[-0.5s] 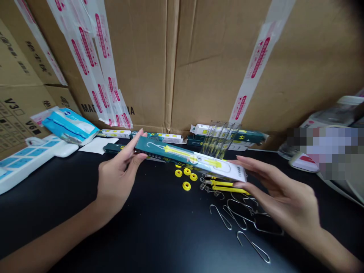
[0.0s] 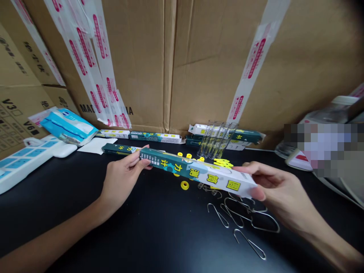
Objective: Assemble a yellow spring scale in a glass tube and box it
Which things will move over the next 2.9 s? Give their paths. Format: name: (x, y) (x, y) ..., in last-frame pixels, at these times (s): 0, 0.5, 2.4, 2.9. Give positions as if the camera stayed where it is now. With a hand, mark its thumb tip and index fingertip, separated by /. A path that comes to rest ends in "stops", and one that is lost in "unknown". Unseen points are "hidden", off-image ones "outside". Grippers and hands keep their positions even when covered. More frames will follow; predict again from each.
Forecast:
long green and white spring scale box: (193, 171) (194, 168) (145, 141) (144, 144)
left hand: (149, 157)/(150, 148) (150, 158)/(153, 159) (122, 135)/(120, 128) (148, 158)/(149, 144)
right hand: (247, 187)/(235, 172) (242, 180)/(235, 168) unknown

